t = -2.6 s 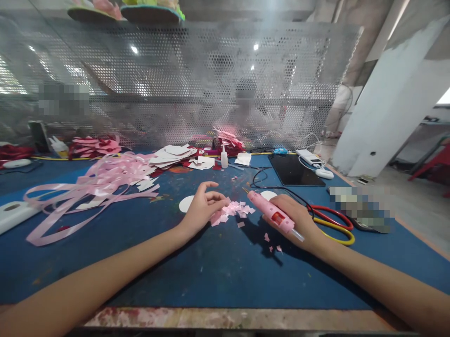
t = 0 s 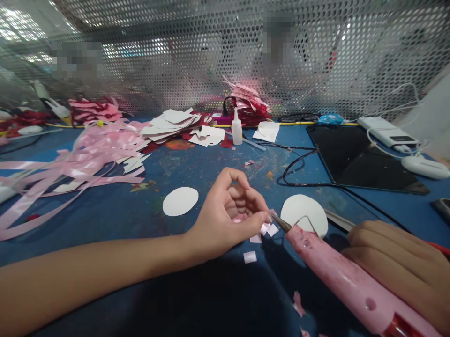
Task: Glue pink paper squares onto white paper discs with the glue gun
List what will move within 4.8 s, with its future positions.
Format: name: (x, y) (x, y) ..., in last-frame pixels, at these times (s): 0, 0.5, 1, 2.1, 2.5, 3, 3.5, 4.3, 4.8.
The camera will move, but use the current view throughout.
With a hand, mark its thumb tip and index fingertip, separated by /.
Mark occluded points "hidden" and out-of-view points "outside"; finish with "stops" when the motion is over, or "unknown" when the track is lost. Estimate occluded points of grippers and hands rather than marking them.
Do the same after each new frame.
pink hot glue gun: hidden hidden (346, 194) (318, 214) stops
small pink paper square: (271, 215) (271, 217) (266, 209) (328, 333) (324, 327) (326, 331) (325, 326) (331, 330) outside
left hand: (269, 215)/(247, 193) (268, 215)/(245, 195) (265, 210)/(241, 192) outside/(296, 282) outside/(295, 277) outside/(298, 276) outside/(297, 274) outside/(318, 304) outside/(318, 306)

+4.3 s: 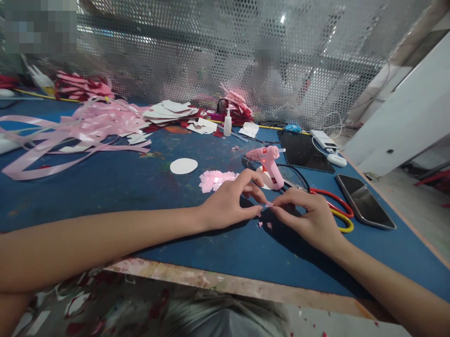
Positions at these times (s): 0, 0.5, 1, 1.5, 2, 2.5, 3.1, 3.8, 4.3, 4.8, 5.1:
left hand: (264, 211)/(262, 191) (265, 211)/(262, 191) (261, 212)/(264, 193) (262, 214)/(265, 194) (264, 213)/(264, 192) (260, 214)/(266, 197) stops

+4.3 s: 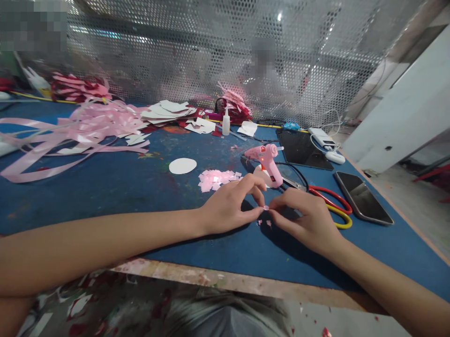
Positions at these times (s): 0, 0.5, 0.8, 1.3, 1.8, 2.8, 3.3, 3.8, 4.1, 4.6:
small pink paper square: (266, 208) (266, 208) (266, 208) (265, 211) (263, 214) (259, 215) (263, 209) (263, 209) (263, 211) (262, 213)
left hand: (262, 211)/(264, 194) (261, 212)/(265, 194) (261, 212)/(265, 195) (260, 211)/(267, 196) (260, 212)/(268, 200) (257, 211)/(269, 204) (258, 210)/(265, 195) (257, 210)/(262, 192) (257, 210)/(263, 193) (257, 212)/(265, 196)
right hand: (272, 212)/(272, 215) (273, 212)/(273, 214) (272, 213)/(271, 214) (272, 213)/(271, 216) (272, 211)/(269, 217) (269, 214)/(267, 219) (273, 210)/(266, 206) (275, 209)/(274, 209) (273, 211)/(271, 210) (273, 212)/(269, 212)

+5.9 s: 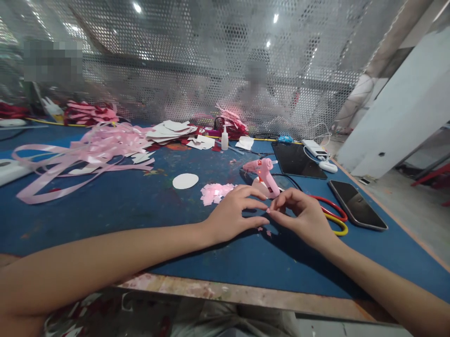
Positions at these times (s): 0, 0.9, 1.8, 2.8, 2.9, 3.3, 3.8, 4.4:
pink hot glue gun: (262, 170) (262, 170) (262, 170) (262, 170) (262, 170) (264, 169) (312, 180) (280, 205)
left hand: (269, 224)/(271, 214) (267, 220)/(267, 220) (265, 224)/(265, 224) (231, 197)/(232, 199) (234, 197)/(234, 199) (242, 196)/(250, 196) (242, 182)/(237, 173) (242, 180)/(230, 166)
right hand: (269, 213)/(279, 209) (269, 218)/(274, 215) (277, 205)/(282, 203) (279, 200)/(279, 193) (273, 206)/(269, 184) (275, 194)/(267, 189) (292, 191)/(285, 186) (278, 210)/(276, 206)

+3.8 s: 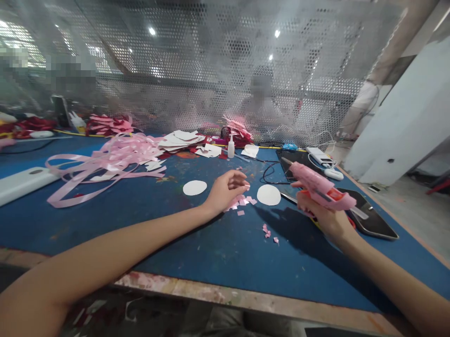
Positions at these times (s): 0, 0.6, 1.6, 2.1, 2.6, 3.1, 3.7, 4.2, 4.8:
pink hot glue gun: (318, 187) (288, 211) (284, 212) (283, 213) (286, 189) (278, 188) stops
small pink paper square: (247, 186) (248, 186) (251, 191) (251, 191) (253, 194) (264, 209) (269, 219) (270, 216) (269, 222)
left hand: (249, 189)/(245, 180) (250, 187)/(238, 174) (253, 193)/(241, 177) (253, 193)/(241, 176) (256, 195)/(243, 178) (267, 211)/(253, 190) (271, 220)/(261, 196) (268, 220)/(264, 198) (269, 223)/(272, 204)
right hand: (298, 198)/(291, 193) (285, 216)/(283, 212) (284, 220)/(287, 219) (282, 218)/(288, 220) (284, 200)/(283, 192) (295, 200)/(300, 197) (275, 223)/(270, 223) (275, 222)/(273, 225) (275, 226)/(272, 229)

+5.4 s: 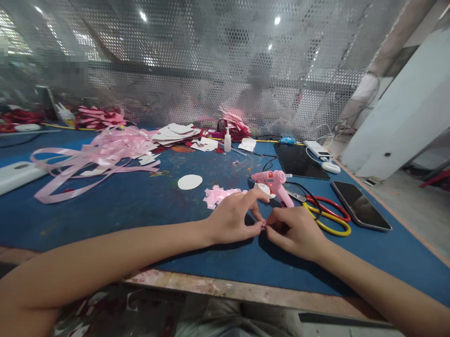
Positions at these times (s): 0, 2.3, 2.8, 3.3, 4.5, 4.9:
left hand: (259, 224)/(269, 204) (267, 215)/(271, 220) (265, 214)/(270, 214) (260, 202)/(264, 208) (262, 217)/(273, 213) (269, 230)/(276, 214)
right hand: (269, 228)/(271, 232) (353, 187)/(374, 205) unknown

